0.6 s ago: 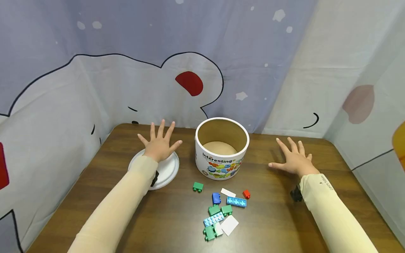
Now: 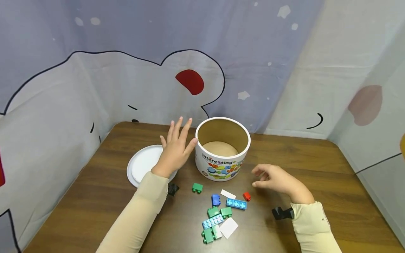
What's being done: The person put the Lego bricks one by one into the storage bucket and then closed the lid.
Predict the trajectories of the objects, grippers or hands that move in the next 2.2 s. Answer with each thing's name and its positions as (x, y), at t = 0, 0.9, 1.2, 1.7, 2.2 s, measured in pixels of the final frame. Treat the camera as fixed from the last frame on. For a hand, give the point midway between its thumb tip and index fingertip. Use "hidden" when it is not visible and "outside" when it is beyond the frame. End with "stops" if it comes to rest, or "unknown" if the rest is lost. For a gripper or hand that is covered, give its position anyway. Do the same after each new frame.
small red brick: (247, 196) (246, 195) (246, 192) (244, 189) (243, 179)
right hand: (250, 179) (244, 193) (244, 191) (243, 189) (242, 180)

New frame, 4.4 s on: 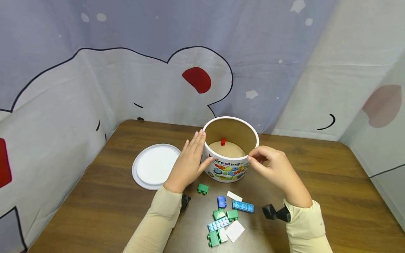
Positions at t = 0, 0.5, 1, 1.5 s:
long light blue brick: (243, 207) (243, 207) (242, 206) (240, 197)
right hand: (245, 159) (235, 195) (236, 202) (236, 195)

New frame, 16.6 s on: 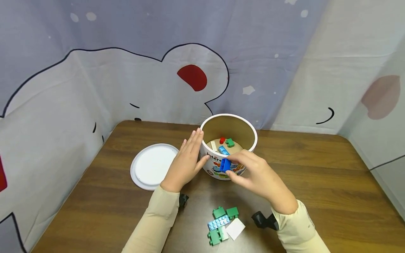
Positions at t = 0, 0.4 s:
dark blue brick: (225, 165) (232, 143)
right hand: (224, 164) (232, 145)

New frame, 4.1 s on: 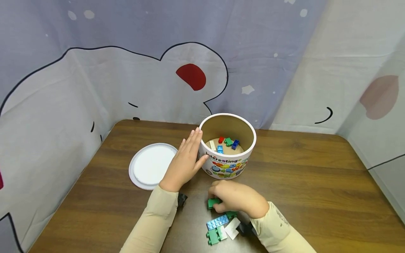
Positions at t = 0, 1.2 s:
green brick: (213, 203) (230, 157)
right hand: (213, 203) (229, 155)

